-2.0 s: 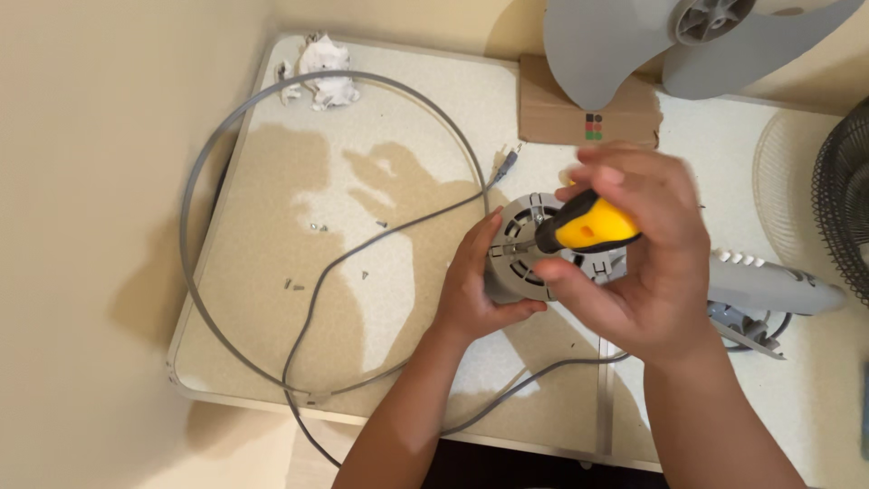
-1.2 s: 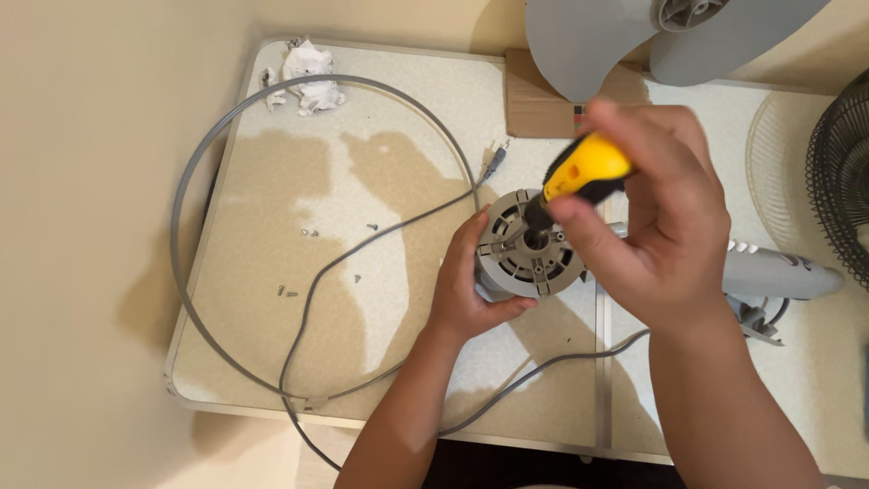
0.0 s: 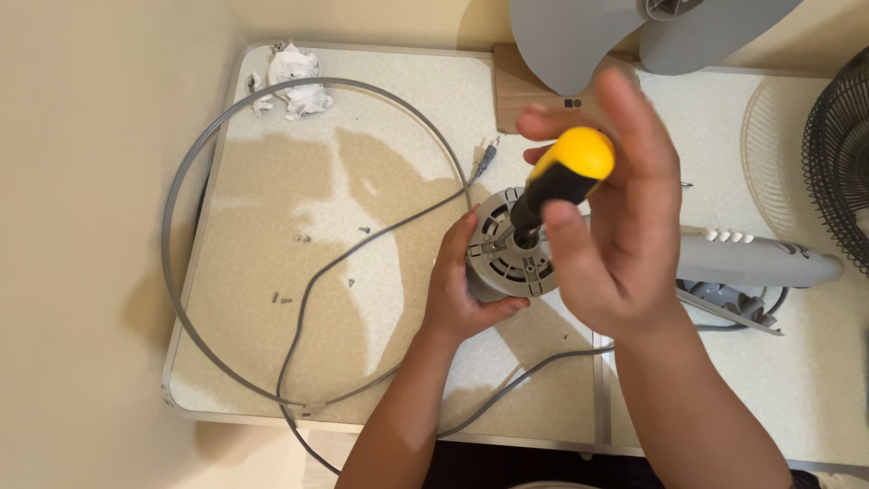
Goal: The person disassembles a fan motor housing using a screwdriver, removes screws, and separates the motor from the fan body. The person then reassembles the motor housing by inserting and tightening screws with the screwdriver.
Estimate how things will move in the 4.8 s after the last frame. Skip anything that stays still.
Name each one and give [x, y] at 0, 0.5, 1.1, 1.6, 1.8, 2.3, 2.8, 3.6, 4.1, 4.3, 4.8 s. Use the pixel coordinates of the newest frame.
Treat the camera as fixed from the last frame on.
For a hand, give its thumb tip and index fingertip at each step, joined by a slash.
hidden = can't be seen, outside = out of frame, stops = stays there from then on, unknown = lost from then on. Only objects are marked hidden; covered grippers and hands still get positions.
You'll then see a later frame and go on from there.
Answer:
right hand: [542, 209]/[594, 100] [528, 204]/[568, 119] [567, 202]/[590, 113] [521, 213]/[580, 114] [551, 203]/[583, 112] [551, 195]/[599, 104] [551, 209]/[622, 95] [552, 189]/[576, 107] [513, 195]/[559, 112] [536, 203]/[555, 119] [539, 208]/[579, 115]

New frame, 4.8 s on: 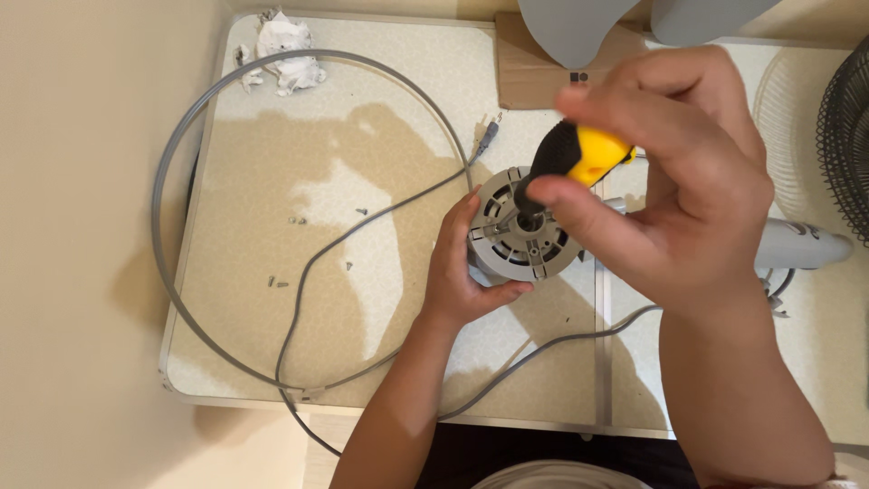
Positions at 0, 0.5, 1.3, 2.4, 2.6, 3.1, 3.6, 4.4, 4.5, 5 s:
yellow and black screwdriver: [570, 160] [560, 171] [570, 166] [565, 166] [575, 147] [571, 164] [569, 144] [572, 167] [565, 162] [557, 175]
left hand: [533, 290]/[473, 197] [532, 289]/[472, 196] [532, 290]/[471, 197] [533, 291]/[471, 196] [532, 290]/[471, 195] [532, 291]/[472, 196] [533, 289]/[472, 195] [519, 285]/[470, 194] [518, 281]/[471, 193] [496, 242]/[487, 212]
right hand: [546, 188]/[593, 82] [554, 194]/[577, 100] [539, 184]/[586, 82] [525, 177]/[570, 69] [549, 179]/[603, 59] [538, 180]/[588, 68] [542, 169]/[611, 58] [546, 181]/[586, 106] [535, 184]/[587, 93] [526, 201]/[566, 105]

